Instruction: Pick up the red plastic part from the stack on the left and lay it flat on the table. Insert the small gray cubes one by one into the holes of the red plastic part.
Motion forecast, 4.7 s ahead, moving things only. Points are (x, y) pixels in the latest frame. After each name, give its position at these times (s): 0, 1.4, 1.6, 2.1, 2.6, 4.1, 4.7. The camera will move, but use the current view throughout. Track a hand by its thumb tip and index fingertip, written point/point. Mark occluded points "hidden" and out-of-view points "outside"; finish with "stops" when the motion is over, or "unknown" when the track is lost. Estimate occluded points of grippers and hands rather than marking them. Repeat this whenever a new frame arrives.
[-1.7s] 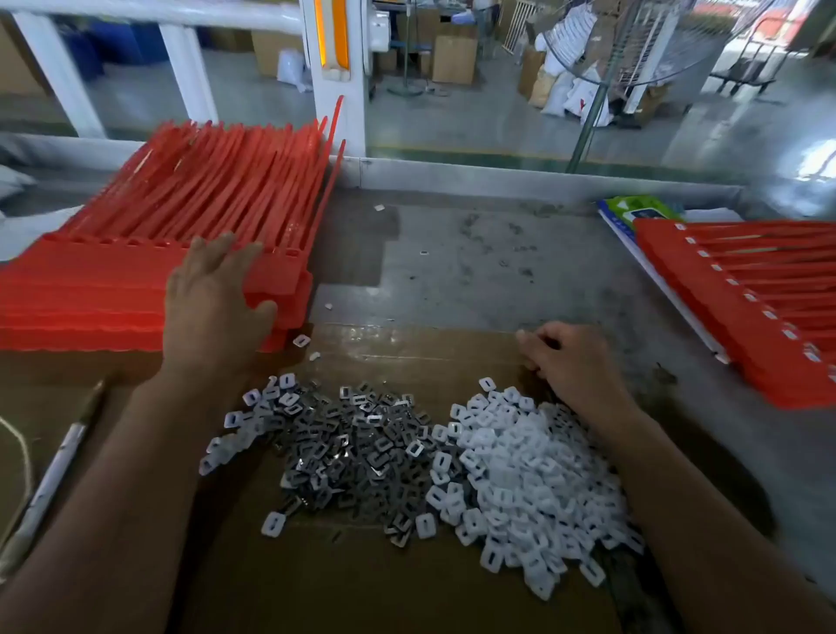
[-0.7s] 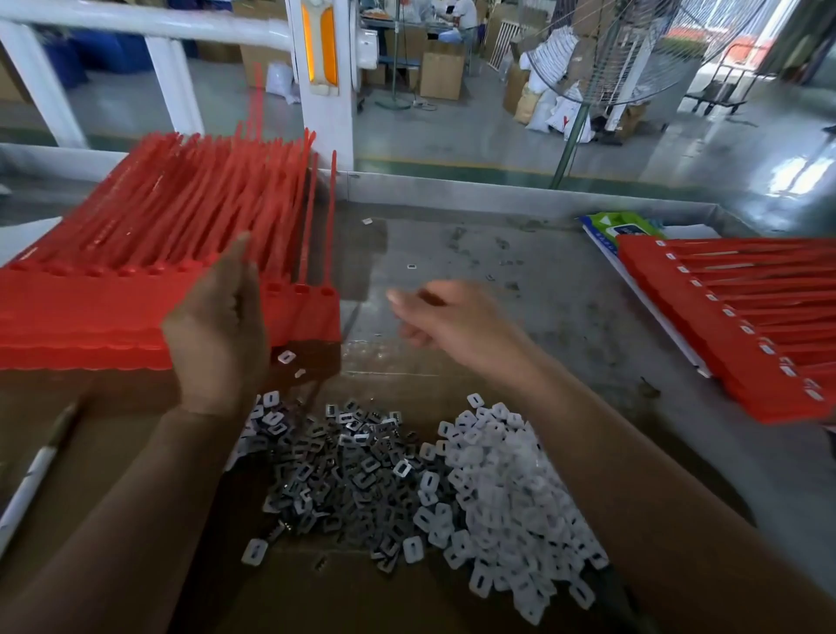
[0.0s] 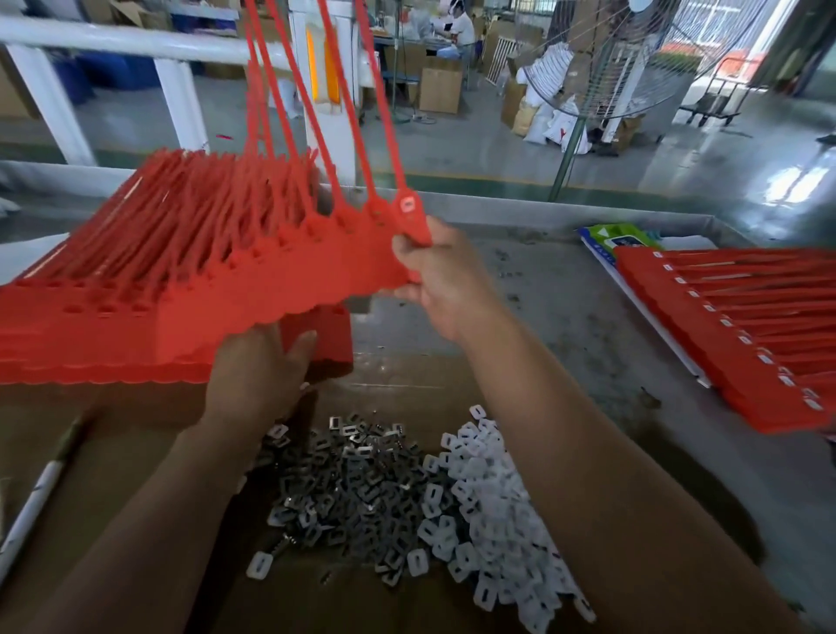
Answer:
red plastic seal strip: (294, 242) (475, 324) (477, 325) (472, 323) (466, 329) (474, 331) (474, 331)
small gray metal insert: hidden hidden hidden hidden hidden (439, 396) (368, 323)
left hand: (308, 331)/(280, 327) (368, 340)/(358, 282) (370, 345)/(366, 292) (361, 357)/(341, 334) (358, 357)/(378, 332) (363, 366)/(382, 351) (359, 368)/(380, 354)
right hand: (388, 242)/(380, 219) (565, 351)/(562, 352) (570, 347)/(565, 357) (570, 357)/(566, 345) (533, 357)/(534, 336) (433, 405)/(427, 396) (370, 313)/(363, 318)

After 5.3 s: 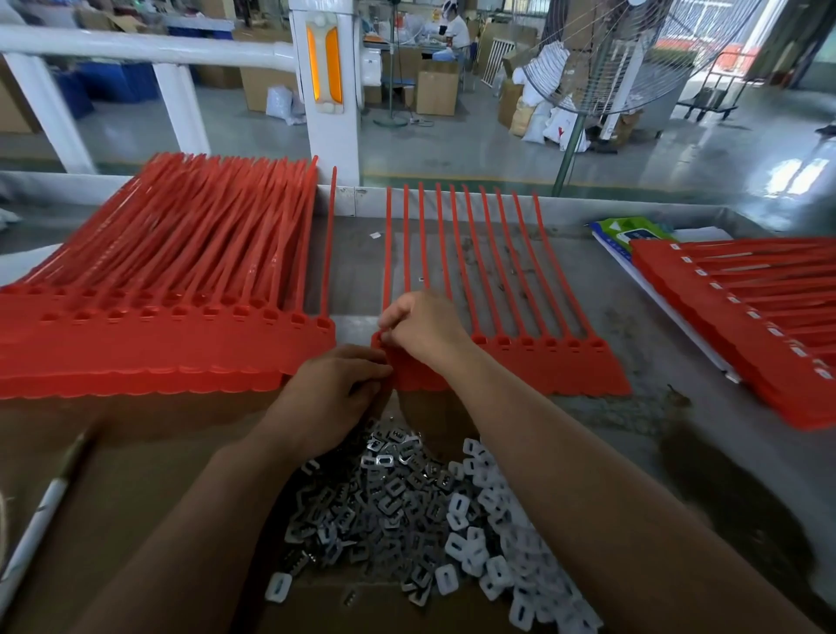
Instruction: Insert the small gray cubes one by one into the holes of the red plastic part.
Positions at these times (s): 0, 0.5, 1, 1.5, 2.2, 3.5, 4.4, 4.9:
small gray metal insert: hidden hidden hidden (419, 452) (442, 387) (405, 334) stops
right hand: (379, 330)/(374, 324) (385, 332)/(381, 327) (399, 477)/(379, 439) (412, 447)/(410, 448) (438, 384)/(435, 386) (408, 325)/(407, 329) (411, 327)/(404, 322) (428, 473)/(409, 448)

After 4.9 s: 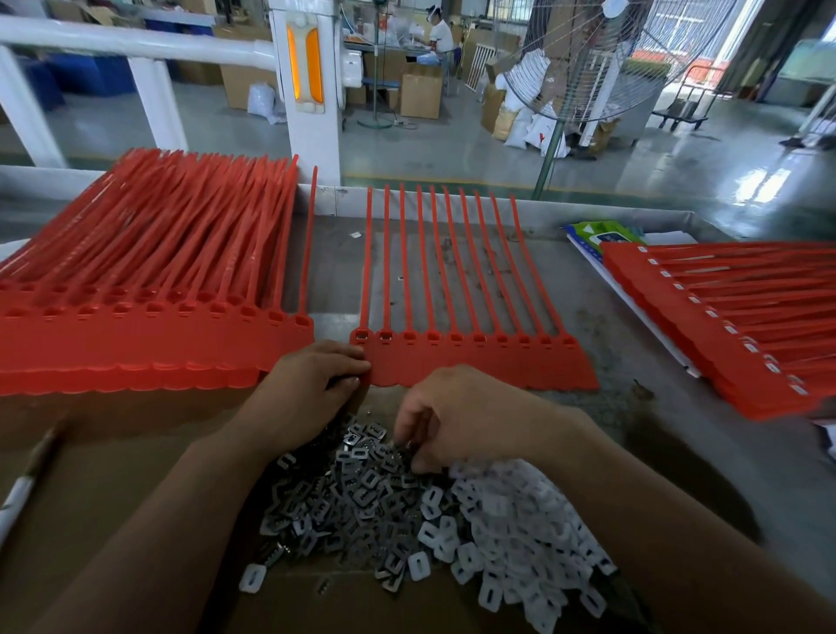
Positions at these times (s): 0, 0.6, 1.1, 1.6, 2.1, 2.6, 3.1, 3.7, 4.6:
small gray metal insert: hidden (400, 450) (418, 420) (418, 333) (408, 332) stops
right hand: (403, 466)/(385, 442) (398, 448)/(387, 444) (415, 414)/(401, 417) (426, 328)/(414, 340) (412, 323)/(408, 336) (415, 322)/(411, 329) (416, 320)/(404, 322) (372, 446)/(353, 409) (382, 449)/(382, 430)

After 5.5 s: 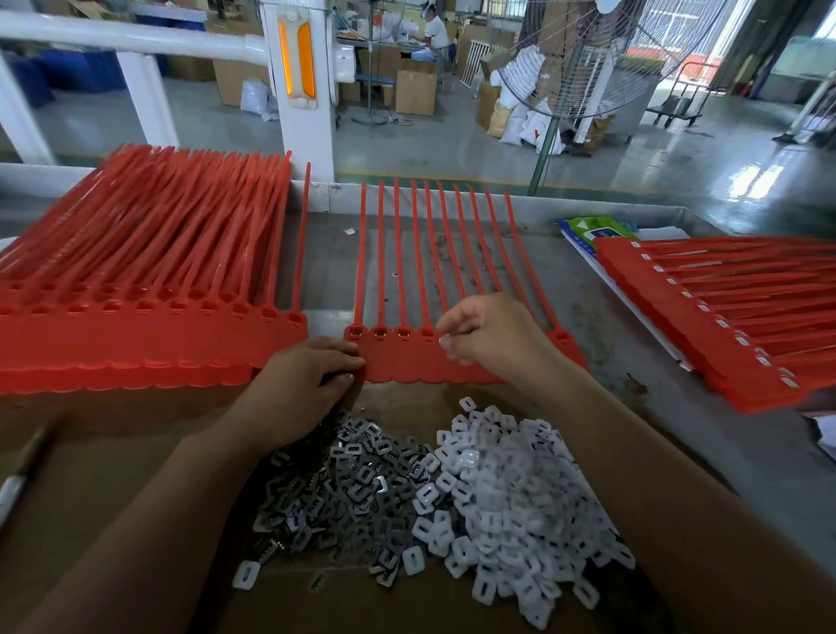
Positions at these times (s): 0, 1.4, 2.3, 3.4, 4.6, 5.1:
small gray metal insert: (444, 336) (425, 331) stops
small gray metal insert: hidden hidden hidden (442, 368) (448, 331) (449, 331)
right hand: (439, 347)/(431, 335) (427, 325)/(423, 324) (392, 457)/(374, 427) (432, 377)/(429, 366) (450, 323)/(443, 322) (455, 320)/(459, 336)

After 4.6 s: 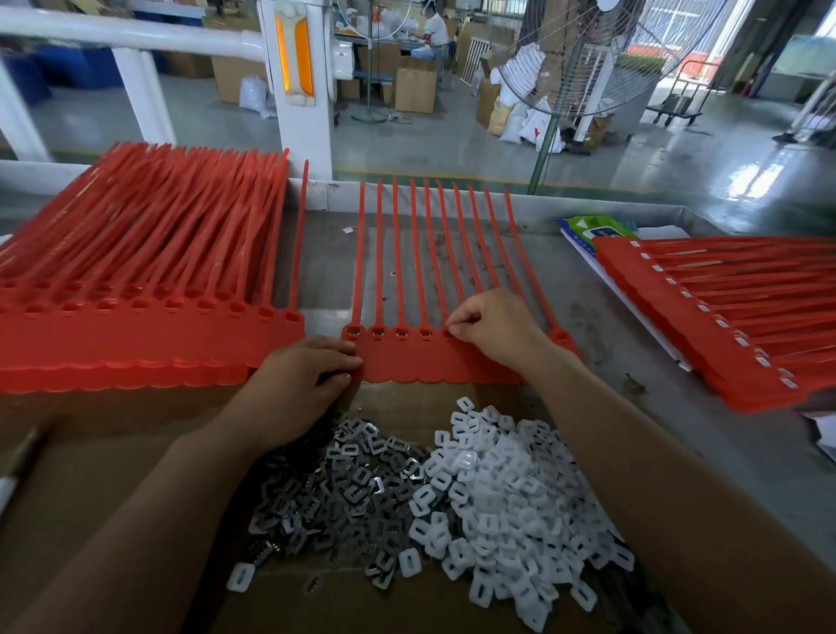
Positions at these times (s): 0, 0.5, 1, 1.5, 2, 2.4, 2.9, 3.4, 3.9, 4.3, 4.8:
small gray metal insert: hidden hidden hidden hidden hidden hidden hidden (394, 437) (482, 327) (470, 329) (467, 331)
right hand: (448, 322)/(441, 320) (454, 318)/(458, 334) (449, 324)/(446, 319) (467, 330)/(447, 325) (471, 330)/(449, 318) (445, 338)/(431, 327) (385, 444)/(377, 430) (385, 426)/(390, 423) (482, 324)/(477, 330) (471, 319)/(465, 328) (469, 325)/(460, 325)

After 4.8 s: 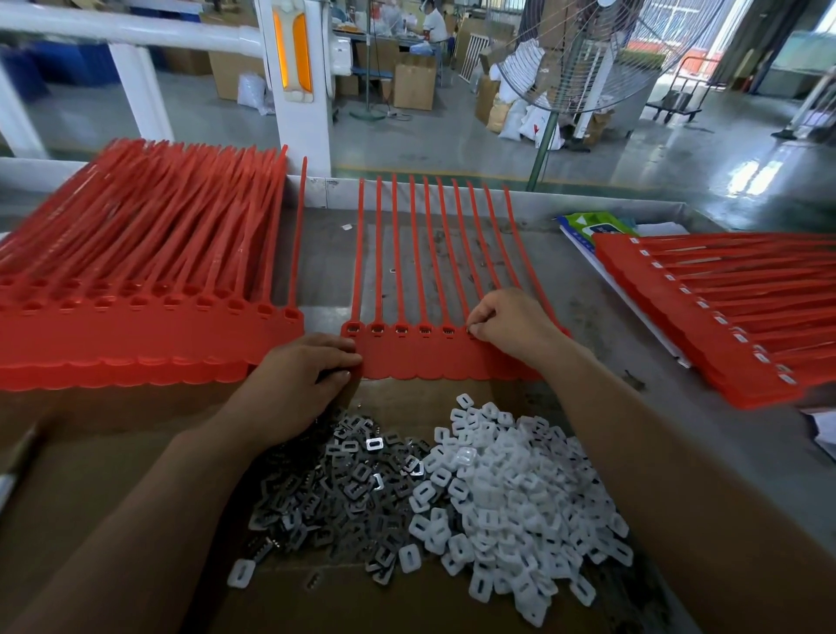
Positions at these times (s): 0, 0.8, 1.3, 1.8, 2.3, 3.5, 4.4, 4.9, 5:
small gray metal insert: hidden hidden hidden (416, 428) (445, 375) (493, 329) stops
right hand: (471, 321)/(462, 322) (447, 325)/(447, 334) (411, 442)/(402, 429) (407, 422)/(401, 416) (439, 373)/(437, 376) (492, 327)/(491, 321) (375, 430)/(362, 418) (368, 439)/(356, 429) (363, 450)/(351, 429)

